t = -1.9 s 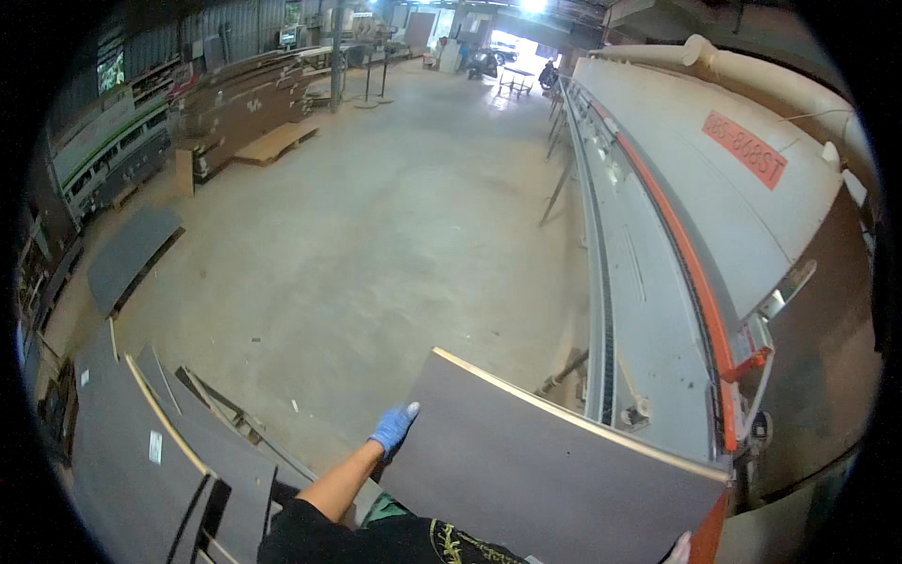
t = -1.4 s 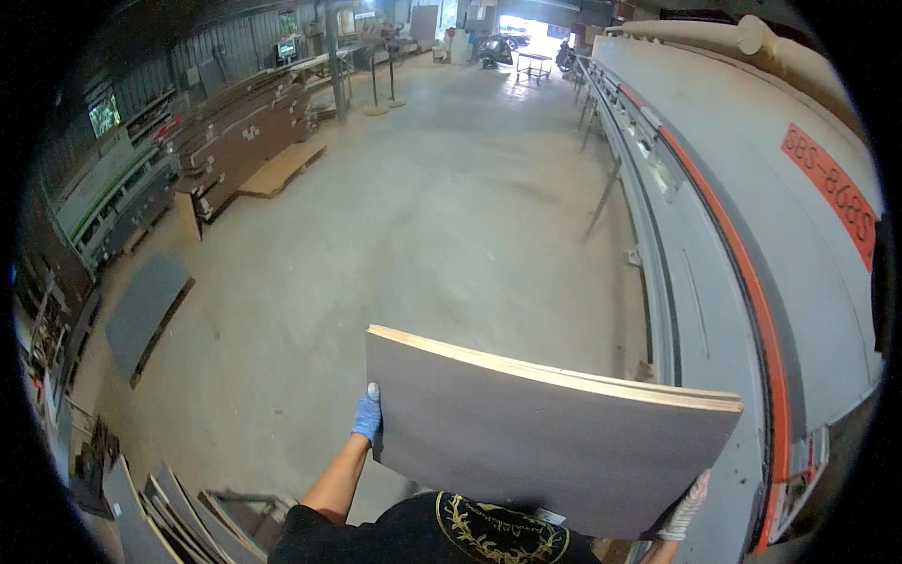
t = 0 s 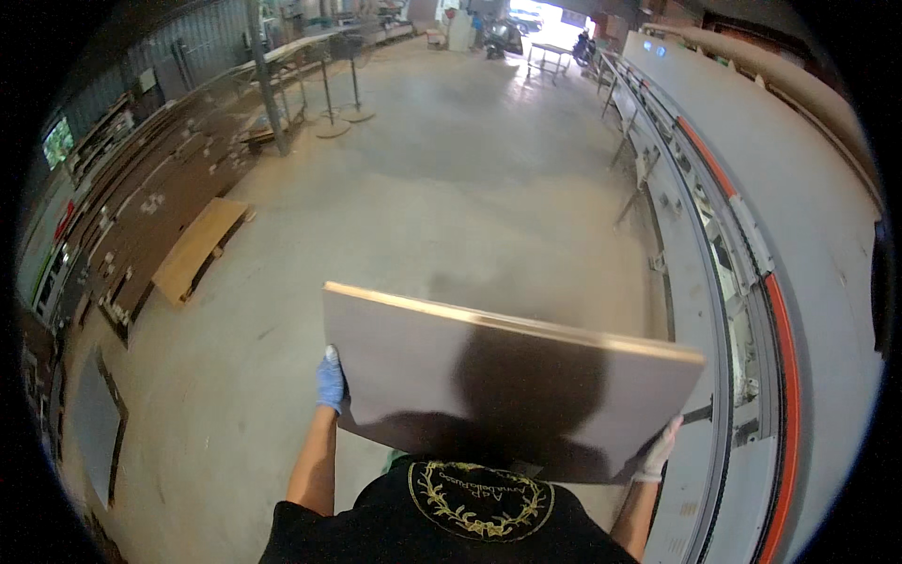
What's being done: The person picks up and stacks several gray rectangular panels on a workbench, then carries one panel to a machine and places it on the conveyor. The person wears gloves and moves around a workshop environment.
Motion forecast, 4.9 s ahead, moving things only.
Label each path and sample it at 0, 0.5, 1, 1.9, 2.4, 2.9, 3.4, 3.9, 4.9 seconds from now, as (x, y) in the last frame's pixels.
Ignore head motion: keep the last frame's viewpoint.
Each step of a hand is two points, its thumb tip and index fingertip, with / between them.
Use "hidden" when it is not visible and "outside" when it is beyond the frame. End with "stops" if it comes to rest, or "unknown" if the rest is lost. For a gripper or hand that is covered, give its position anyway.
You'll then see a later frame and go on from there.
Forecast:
gray rectangular panel with white label: (500, 392) (536, 218) (562, 148) (576, 98) (574, 85) (584, 78) (583, 70) (590, 68) (601, 64)
left hand: (326, 349)/(341, 354) (404, 188)/(414, 196) (478, 133)/(479, 145) (525, 87)/(524, 95) (533, 72)/(534, 79) (550, 67)/(549, 73) (553, 61)/(553, 66) (562, 59)/(562, 64) (580, 57)/(579, 61)
right hand: (676, 418)/(669, 400) (641, 243)/(634, 250) (638, 162)/(636, 168) (623, 106)/(622, 111) (615, 95)/(614, 100) (621, 89)/(620, 93) (614, 76)/(614, 81) (617, 74)/(617, 78) (623, 68)/(625, 72)

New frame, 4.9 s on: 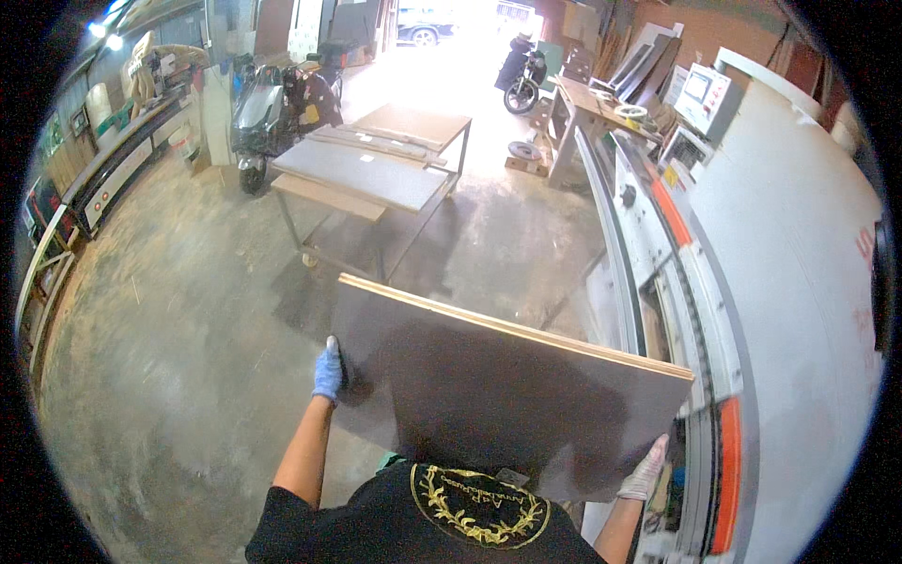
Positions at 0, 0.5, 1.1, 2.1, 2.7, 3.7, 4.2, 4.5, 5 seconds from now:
gray rectangular panel with white label: (500, 395) (518, 223) (549, 153) (548, 106) (572, 112) (591, 108) (577, 117) (586, 113) (586, 107)
left hand: (333, 333)/(342, 347) (393, 197)/(396, 211) (441, 139)/(444, 149) (488, 96)/(489, 104) (537, 100)/(543, 108) (584, 116)/(583, 121) (547, 96)/(544, 97) (549, 104)/(551, 102) (557, 101)/(561, 101)
right hand: (665, 439)/(662, 429) (638, 248)/(637, 255) (620, 155)/(616, 162) (593, 108)/(596, 113) (596, 95)/(600, 97) (707, 92)/(711, 86) (626, 117)/(630, 119) (581, 120)/(582, 129) (580, 112)/(577, 119)

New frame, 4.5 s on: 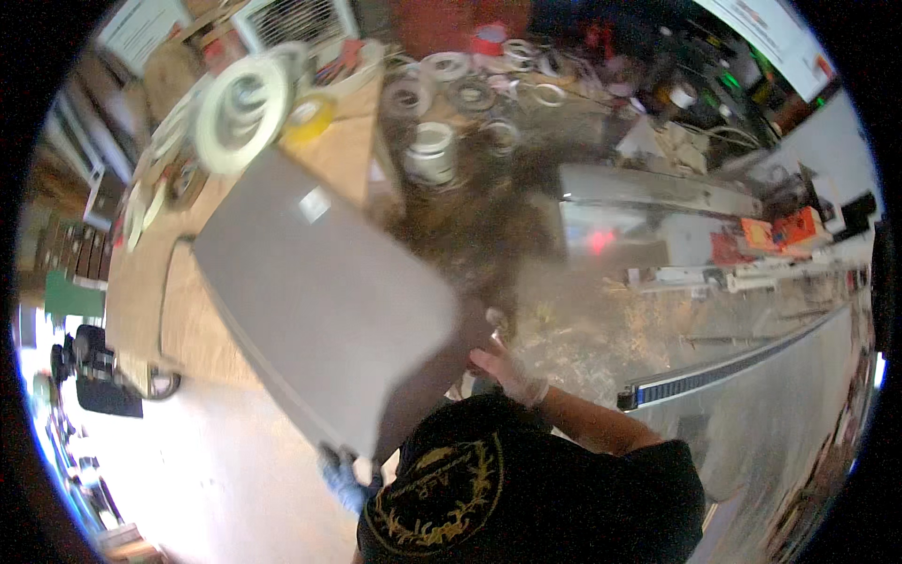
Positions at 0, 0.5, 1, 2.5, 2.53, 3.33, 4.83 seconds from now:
gray rectangular panel with white label: (338, 303) (294, 411) (657, 502) (697, 361) (696, 362) (689, 372) (789, 362)
left hand: (370, 458)/(342, 448) (392, 455)/(376, 440) (452, 404)/(475, 392) (620, 151)/(614, 162) (618, 153)/(614, 162) (607, 166)/(614, 158) (668, 288)/(652, 283)
right hand: (473, 352)/(473, 333) (457, 370)/(462, 365) (670, 438)/(661, 419) (699, 462)/(694, 470) (699, 461)/(694, 471) (697, 468)/(690, 475) (700, 454)/(680, 438)

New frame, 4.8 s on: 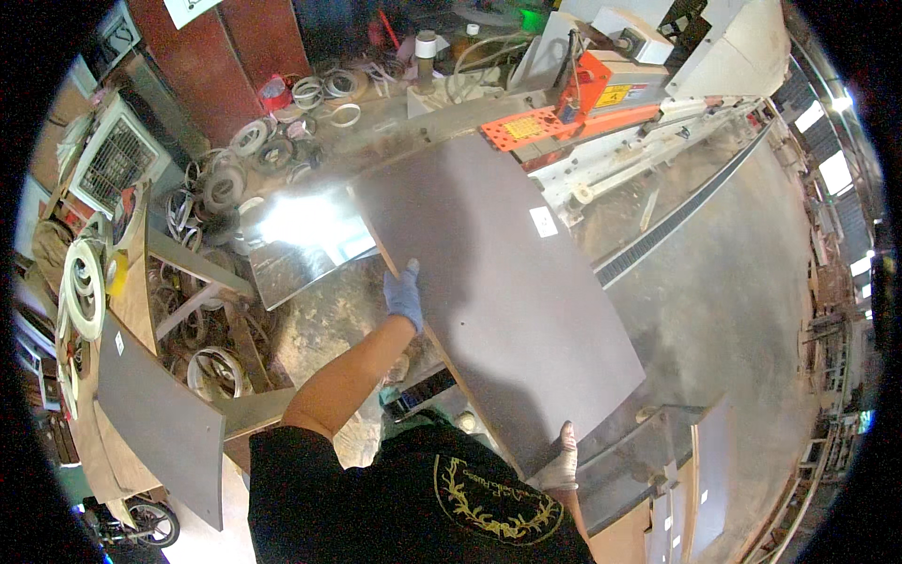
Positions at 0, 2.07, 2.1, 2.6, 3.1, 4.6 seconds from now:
gray rectangular panel with white label: (496, 296) (621, 424) stops
gray rectangular panel with white label: (158, 416) (158, 416) (158, 416) (170, 401) (262, 442) (537, 287)
left hand: (413, 261)/(407, 262) (434, 402)/(432, 387) (407, 420)/(401, 405) (209, 506)/(213, 492) (212, 499)/(216, 482) (447, 237)/(441, 235)
right hand: (573, 424)/(539, 413) (553, 409)/(553, 419) (538, 413)/(540, 423) (308, 460)/(307, 455) (368, 484)/(378, 457) (603, 377)/(585, 376)

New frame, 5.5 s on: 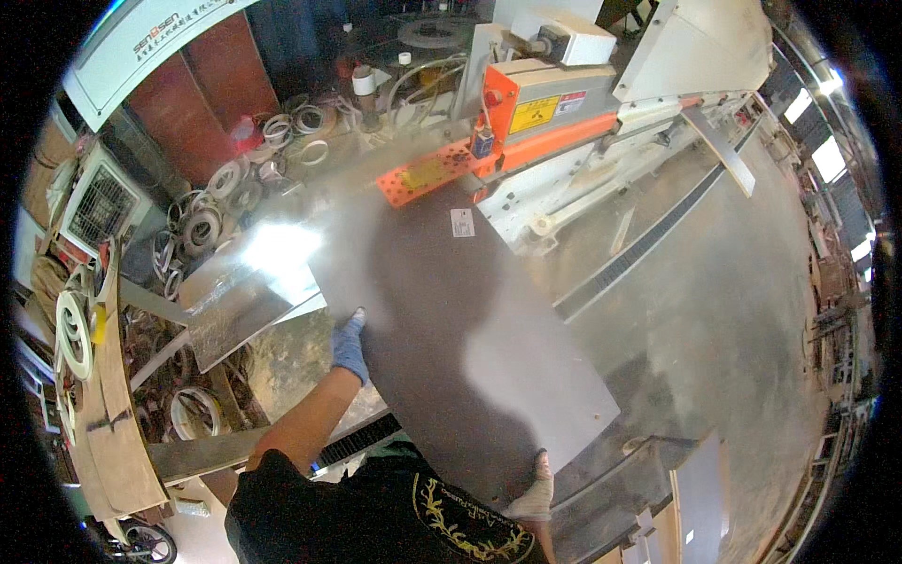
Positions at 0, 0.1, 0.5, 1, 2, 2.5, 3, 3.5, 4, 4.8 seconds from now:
gray rectangular panel with white label: (458, 338) (464, 330) (505, 317) (582, 286) hidden hidden hidden hidden hidden hidden
left hand: (363, 311)/(366, 307) (367, 309)/(368, 305) (417, 279)/(413, 278) (458, 267)/(456, 261) unknown
right hand: (548, 452)/(521, 444) (550, 451)/(525, 443) (597, 416)/(577, 410) (620, 413)/(601, 409) (408, 470)/(415, 471) (406, 509)/(411, 512) (406, 506)/(406, 508) (403, 508)/(398, 509) (402, 510)/(399, 510) outside

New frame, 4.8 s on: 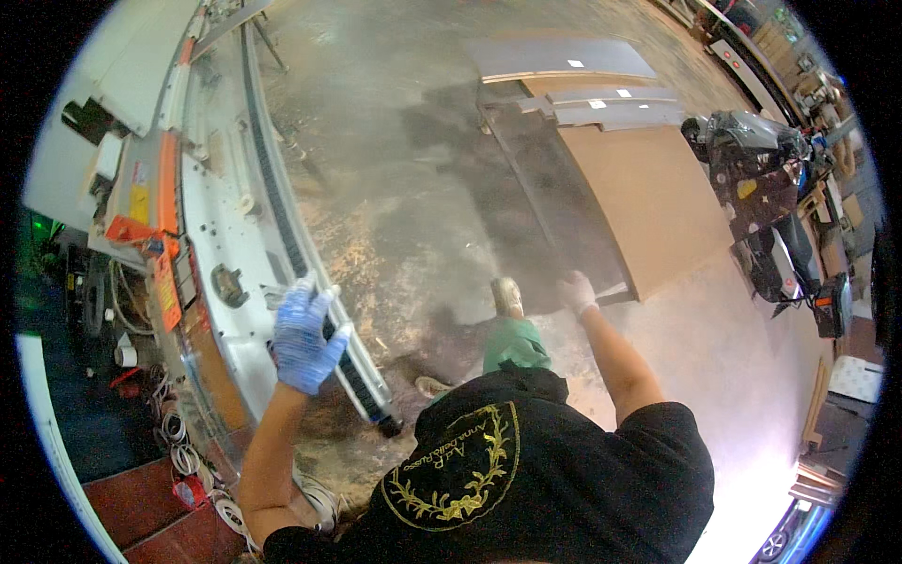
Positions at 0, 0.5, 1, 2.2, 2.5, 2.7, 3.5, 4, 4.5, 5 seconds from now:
narrow gray panel strip: (606, 104) (594, 86) (581, 78) (282, 242) (266, 237) (256, 243) (218, 246) (218, 223) (243, 196) (261, 97)
left hand: (341, 329)/(329, 291) (503, 239)/(488, 224) (501, 241)/(482, 232) (226, 306)/(234, 294) (212, 304)/(227, 304) (208, 311)/(220, 300) (216, 286)/(217, 286) (211, 261)/(216, 260) (210, 256)/(214, 259) (215, 213)/(219, 214)
right hand: (554, 281)/(560, 276) (586, 128)/(582, 108) (570, 102)/(560, 89) (268, 260)/(241, 240) (243, 245)/(234, 232) (233, 251)/(228, 246) (231, 249)/(238, 249) (225, 222)/(237, 224) (212, 209)/(221, 211) (327, 95)/(320, 84)

